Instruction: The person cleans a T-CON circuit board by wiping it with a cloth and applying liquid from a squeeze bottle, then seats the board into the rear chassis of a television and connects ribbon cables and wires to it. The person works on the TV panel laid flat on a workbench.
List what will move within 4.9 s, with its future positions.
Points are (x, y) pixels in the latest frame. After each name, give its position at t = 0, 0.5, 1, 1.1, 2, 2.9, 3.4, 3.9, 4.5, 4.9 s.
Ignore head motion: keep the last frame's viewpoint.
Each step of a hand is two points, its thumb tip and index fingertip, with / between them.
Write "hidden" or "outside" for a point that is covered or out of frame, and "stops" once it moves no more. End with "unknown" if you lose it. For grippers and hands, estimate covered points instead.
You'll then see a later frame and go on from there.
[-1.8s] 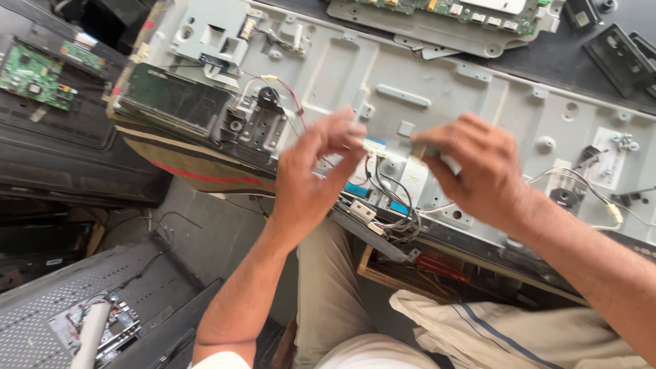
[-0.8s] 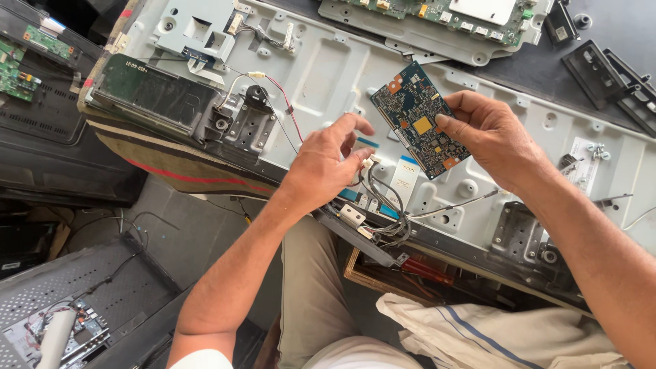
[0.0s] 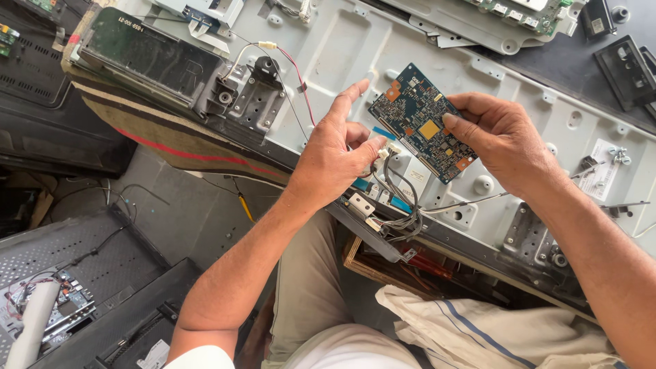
left hand: (383, 143)/(363, 82) (384, 144)/(361, 79) (383, 146)/(361, 79) (384, 146)/(360, 78) (384, 147)/(365, 80) (384, 142)/(388, 99) (382, 136)/(395, 119) (384, 138)/(397, 133) (381, 140)/(389, 119) (386, 141)/(391, 145)
right hand: (448, 122)/(434, 109) (449, 122)/(434, 108) (447, 125)/(434, 109) (449, 126)/(436, 108) (454, 128)/(443, 106) (456, 123)/(442, 102) (452, 111)/(438, 90) (456, 112)/(441, 91) (450, 114)/(437, 95) (455, 114)/(443, 92)

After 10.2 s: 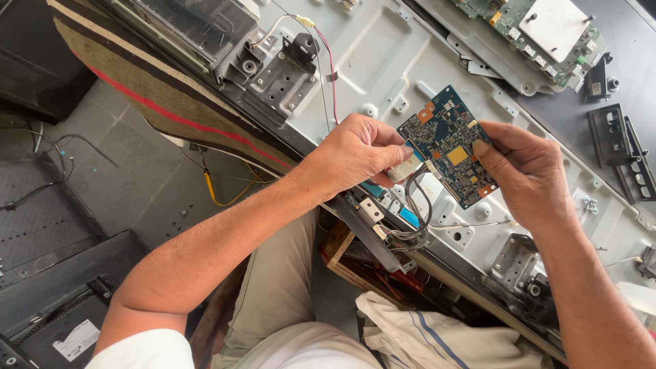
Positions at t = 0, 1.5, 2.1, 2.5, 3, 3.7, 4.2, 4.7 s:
T-CON circuit board: (450, 147) (452, 148) (450, 148) (449, 148) (449, 146) (444, 145) (448, 134) (442, 125)
left hand: (410, 151)/(414, 160) (408, 148)/(414, 155) (407, 148)/(413, 156) (410, 152)/(409, 156) (417, 151)/(415, 157) (414, 153)/(415, 156) (406, 139)/(410, 149) (412, 120)/(414, 120)
right hand: (480, 150)/(472, 129) (481, 152)/(479, 120) (479, 151)/(477, 120) (478, 152)/(476, 120) (477, 148)/(475, 116) (472, 144)/(465, 116) (474, 134)/(471, 111) (505, 133)/(511, 123)

